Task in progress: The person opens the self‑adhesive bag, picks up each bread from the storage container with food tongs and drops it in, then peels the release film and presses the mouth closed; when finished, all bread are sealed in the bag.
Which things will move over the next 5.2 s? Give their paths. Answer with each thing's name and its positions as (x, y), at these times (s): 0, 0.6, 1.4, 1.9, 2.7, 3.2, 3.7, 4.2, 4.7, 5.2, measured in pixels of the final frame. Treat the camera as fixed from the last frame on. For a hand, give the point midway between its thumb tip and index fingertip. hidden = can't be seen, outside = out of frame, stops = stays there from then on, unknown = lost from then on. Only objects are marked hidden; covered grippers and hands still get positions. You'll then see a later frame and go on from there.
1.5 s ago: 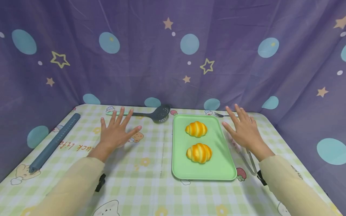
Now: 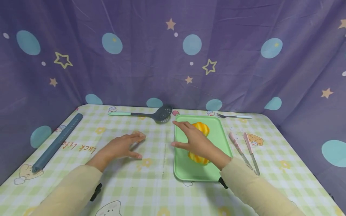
left hand: (140, 148) (132, 147) (133, 148) (133, 148) (133, 148) (132, 146) (131, 148) (130, 147) stops
right hand: (169, 133) (160, 141) (153, 150) (152, 155) (152, 155) (154, 157) (153, 157) (153, 157) (153, 155) (153, 152)

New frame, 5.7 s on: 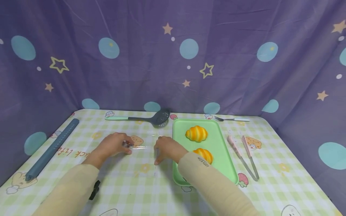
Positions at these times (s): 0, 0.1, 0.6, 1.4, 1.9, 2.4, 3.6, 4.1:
left hand: (129, 150) (128, 150) (126, 148) (125, 144) stops
right hand: (151, 157) (151, 157) (152, 157) (152, 158) (151, 157) (152, 157) (185, 131) (218, 132)

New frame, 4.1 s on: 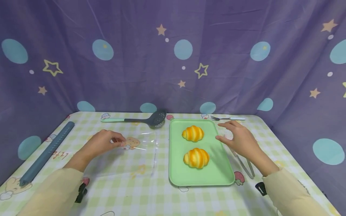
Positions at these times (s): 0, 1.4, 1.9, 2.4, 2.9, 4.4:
pink food tongs: (241, 157) (240, 154) (240, 153) (245, 148) (244, 138) (221, 151)
right hand: (213, 131) (235, 149) (235, 150) (238, 145) (238, 136) (215, 153)

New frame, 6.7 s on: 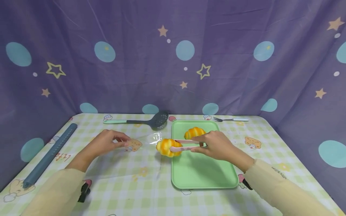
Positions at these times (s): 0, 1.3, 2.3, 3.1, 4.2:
pink food tongs: (190, 145) (150, 146) (140, 150) (155, 142) (210, 133)
striped yellow croissant: (169, 148) (132, 153) (122, 160) stops
right hand: (187, 147) (149, 146) (138, 150) (158, 142) (206, 134)

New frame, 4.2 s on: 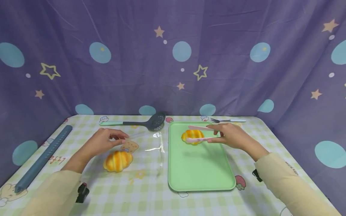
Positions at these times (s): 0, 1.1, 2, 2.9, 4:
pink food tongs: (207, 134) (216, 135) (212, 136) (191, 144) (161, 146)
striped yellow croissant: (193, 137) (193, 137) (192, 136) (168, 144) (142, 147)
right hand: (203, 135) (210, 136) (209, 136) (189, 146) (159, 148)

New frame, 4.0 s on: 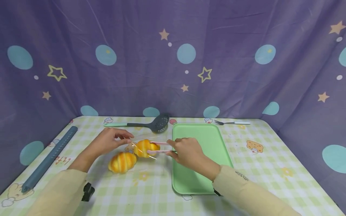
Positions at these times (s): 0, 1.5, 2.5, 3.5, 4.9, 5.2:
pink food tongs: (165, 148) (158, 147) (152, 145) (150, 145) (199, 141) (216, 143)
striped yellow croissant: (146, 149) (142, 146) (137, 144) (134, 145) stops
right hand: (163, 149) (156, 149) (150, 147) (148, 147) (195, 143) (212, 143)

